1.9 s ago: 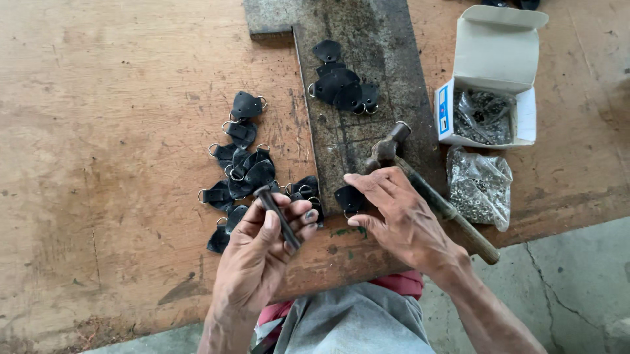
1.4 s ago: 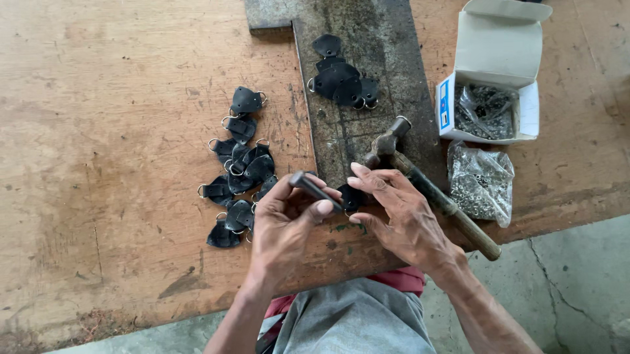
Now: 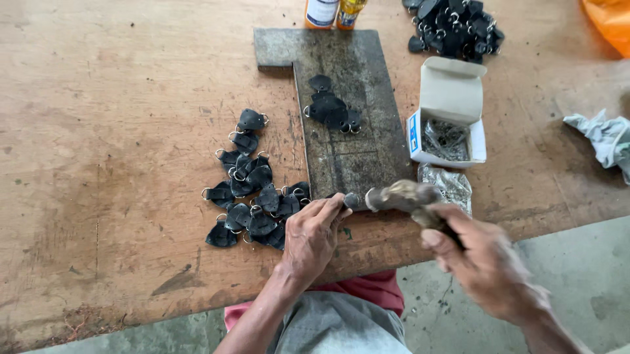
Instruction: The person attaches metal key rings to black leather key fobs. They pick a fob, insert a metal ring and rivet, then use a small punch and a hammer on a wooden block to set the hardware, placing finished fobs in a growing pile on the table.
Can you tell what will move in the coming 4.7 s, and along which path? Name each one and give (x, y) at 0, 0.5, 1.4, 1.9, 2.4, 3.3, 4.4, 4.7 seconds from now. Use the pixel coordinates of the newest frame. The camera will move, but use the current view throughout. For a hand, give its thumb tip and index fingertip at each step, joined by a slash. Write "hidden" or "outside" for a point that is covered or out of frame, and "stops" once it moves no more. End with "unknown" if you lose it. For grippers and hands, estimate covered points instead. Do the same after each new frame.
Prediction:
ball-peen hammer: (425, 214) (398, 209) (418, 190) stops
metal punch: (349, 202) (344, 201) (288, 201) (277, 201) (327, 205) (356, 205) (353, 225) (359, 222)
black leather key fob: hidden hidden (337, 207) (334, 126) stops
black leather key fob: hidden hidden hidden (304, 211) (361, 216) (390, 228) (391, 236) (388, 224)
left hand: (347, 211)/(343, 194) (346, 209)/(343, 194) (294, 219)/(282, 206) (313, 208)/(284, 207) (354, 223)/(336, 212) (383, 232)/(364, 210) (376, 231)/(365, 226) (381, 226)/(370, 217)
right hand: (432, 237)/(421, 231) (417, 225)/(413, 211) (332, 223)/(334, 201) (356, 146)/(357, 125) (453, 206)/(444, 199) (442, 217)/(443, 210) (391, 229)/(393, 226) (391, 234)/(393, 221)

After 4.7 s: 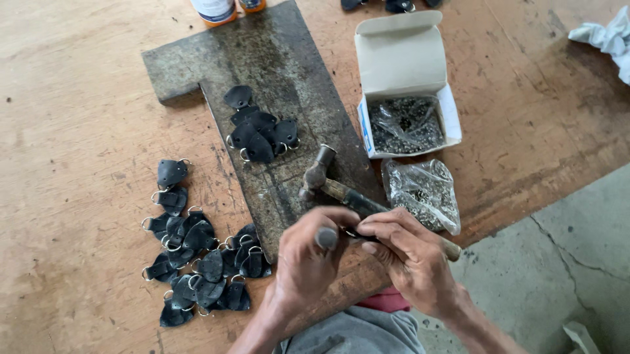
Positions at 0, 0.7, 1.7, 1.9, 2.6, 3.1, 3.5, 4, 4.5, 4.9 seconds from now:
metal punch: (325, 241) (298, 208) (301, 216) (301, 215) (297, 203) (294, 204) (300, 208) (303, 253) (297, 265) (279, 259)
black leather key fob: (358, 234) (352, 200) (354, 205) (354, 204) (347, 195) (347, 188) (354, 190) (355, 244) (352, 272) (325, 247)
left hand: (353, 236)/(334, 235) (340, 212)/(313, 216) (342, 219)/(331, 216) (342, 216)/(326, 216) (337, 203)/(318, 206) (338, 206)/(310, 211) (344, 209)/(317, 215) (350, 271)/(325, 263) (338, 286)/(314, 276) (314, 258)/(293, 260)
right hand: (363, 246)/(363, 229) (405, 248)/(408, 234) (413, 133)/(419, 135) (419, 122)/(418, 128) (366, 203)/(367, 197) (354, 204)/(351, 195) (357, 210)/(358, 194) (357, 264)/(361, 235) (356, 288)/(364, 260) (342, 245)/(336, 236)

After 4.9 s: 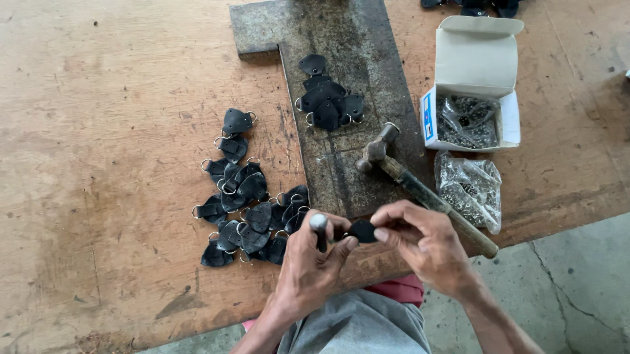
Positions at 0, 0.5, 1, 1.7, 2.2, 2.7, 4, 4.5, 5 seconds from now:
ball-peen hammer: (418, 191) (418, 191) (418, 191) (413, 163) (443, 198) (411, 203) (433, 186) stops
metal punch: (320, 232) (263, 210) (317, 191) (343, 196) (355, 187) (350, 192) (284, 197) (262, 200) (303, 200)
black leather key fob: (362, 231) (341, 206) (342, 207) hidden hidden hidden (335, 161) (335, 110) (335, 110)
left hand: (353, 237)/(333, 235) (282, 219)/(275, 204) (330, 206)/(329, 195) (342, 208)/(344, 187) (353, 198)/(350, 182) (352, 202)/(349, 186) (302, 204)/(290, 195) (303, 199)/(274, 200) (333, 216)/(319, 208)
right hand: (375, 234)/(370, 224) (341, 229)/(343, 185) (346, 230)/(340, 185) (404, 169)/(412, 156) (450, 220)/(440, 202) (419, 231)/(410, 190) (348, 163)/(340, 154) (333, 165)/(321, 153) (465, 201)/(460, 195)

